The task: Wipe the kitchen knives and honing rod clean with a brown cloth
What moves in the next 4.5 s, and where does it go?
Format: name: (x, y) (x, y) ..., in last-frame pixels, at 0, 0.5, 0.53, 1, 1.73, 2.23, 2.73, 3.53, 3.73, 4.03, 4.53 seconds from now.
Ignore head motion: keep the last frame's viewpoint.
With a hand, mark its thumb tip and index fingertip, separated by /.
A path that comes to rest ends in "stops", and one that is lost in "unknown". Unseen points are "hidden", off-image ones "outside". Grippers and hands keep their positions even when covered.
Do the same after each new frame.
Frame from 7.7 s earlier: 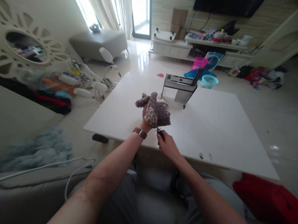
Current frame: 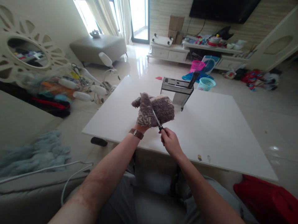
brown patterned cloth: (140, 109) (157, 115) (159, 116) (164, 116) (175, 117) (182, 118) (196, 110) (180, 119) (180, 117) (179, 116) (175, 115)
steel honing rod with black handle: (158, 122) (161, 135) (162, 135) (170, 138) (179, 124) (177, 120) (179, 119) (176, 132) (175, 130) (173, 129) (171, 131)
right hand: (161, 129)/(160, 135) (167, 124)/(169, 123) (165, 126)/(168, 123) (165, 128)/(170, 123) unknown

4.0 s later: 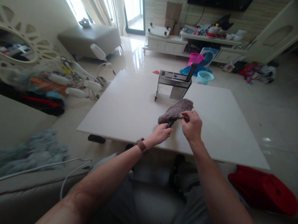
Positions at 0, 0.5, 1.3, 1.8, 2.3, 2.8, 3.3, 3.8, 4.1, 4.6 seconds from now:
brown patterned cloth: (176, 111) (173, 110) (195, 112) (190, 112) (185, 112) (203, 107) (180, 111) (179, 111) (179, 111) (180, 113)
steel honing rod with black handle: (171, 124) (168, 126) (181, 120) (185, 112) (173, 129) (181, 123) (168, 126) (180, 121) (181, 112) (183, 114)
left hand: (172, 130)/(169, 130) (169, 129)/(168, 130) (170, 131)/(170, 130) (173, 131)/(171, 131) (173, 136)/(174, 135) (173, 132)/(169, 136) (173, 132)/(168, 134) (171, 126)/(165, 133) (168, 127)/(167, 131) (167, 128)/(167, 132)
right hand: (184, 118)/(180, 115) (181, 113)/(184, 113) (203, 111)/(190, 110) unknown

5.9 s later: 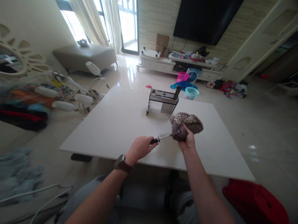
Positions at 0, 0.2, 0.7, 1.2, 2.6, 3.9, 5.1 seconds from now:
brown patterned cloth: (185, 124) (183, 125) (172, 125) (176, 125) (186, 122) (174, 128) (173, 128)
steel honing rod with black handle: (165, 136) (164, 136) (158, 137) (160, 137) (168, 136) (174, 128) (170, 126)
left hand: (157, 144)/(152, 145) (157, 143)/(151, 144) (158, 140)/(154, 141) (160, 140)/(156, 142) (164, 141)/(158, 149) (164, 140)/(158, 145) (163, 137)/(157, 146)
right hand: (182, 124)/(181, 122) (182, 125)/(181, 122) (170, 127)/(172, 123) (174, 126)/(177, 123) (182, 125)/(186, 121) (182, 132)/(176, 129) (189, 124)/(180, 122)

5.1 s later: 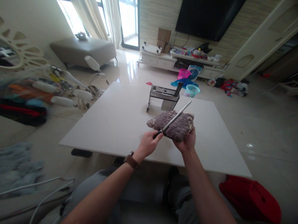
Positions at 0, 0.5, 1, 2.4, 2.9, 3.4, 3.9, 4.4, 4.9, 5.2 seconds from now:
brown patterned cloth: (173, 124) (173, 123) (172, 124) (181, 125) (187, 124) (175, 126) (194, 123) (173, 127) (175, 126) (192, 124)
steel honing rod with black handle: (170, 123) (168, 119) (161, 137) (167, 133) (169, 126) (162, 136) (172, 131) (161, 134) (162, 137) (172, 134)
left hand: (163, 134)/(157, 142) (162, 132)/(156, 142) (164, 139)/(161, 141) (162, 134)/(161, 141) (160, 134)/(158, 140) (163, 134)/(162, 142) (163, 136)/(161, 144) (164, 138)/(163, 138) (163, 134)/(162, 146) (164, 137)/(162, 148)
right hand: (190, 121)/(180, 119) (180, 126)/(180, 123) (171, 128)/(172, 124) (178, 124)/(181, 119) (183, 122)/(184, 120) (173, 128)/(176, 121) (192, 120)/(191, 118) (169, 128)/(172, 122) (173, 127)/(176, 120) (190, 121)/(189, 119)

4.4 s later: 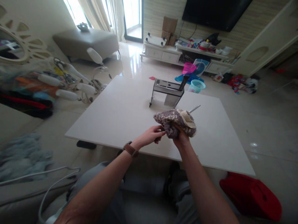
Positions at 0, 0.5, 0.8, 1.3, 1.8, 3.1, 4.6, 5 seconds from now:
brown patterned cloth: (176, 122) (179, 122) (197, 120) (175, 123) hidden (177, 123) (199, 121) (185, 120)
steel honing rod with black handle: (163, 129) (165, 132) (175, 129) (161, 130) (163, 131) (164, 132) (175, 131) (170, 126)
left hand: (167, 133)/(165, 133) (166, 129)/(164, 141) (167, 132)/(164, 143) (167, 133)/(164, 134) (167, 131)/(164, 137) (166, 133)/(164, 137) (167, 135)/(164, 142) (168, 134)/(165, 134)
right hand: (172, 123)/(175, 118) (176, 122)/(180, 116) (194, 117)/(194, 115) (171, 123)/(174, 118) unknown

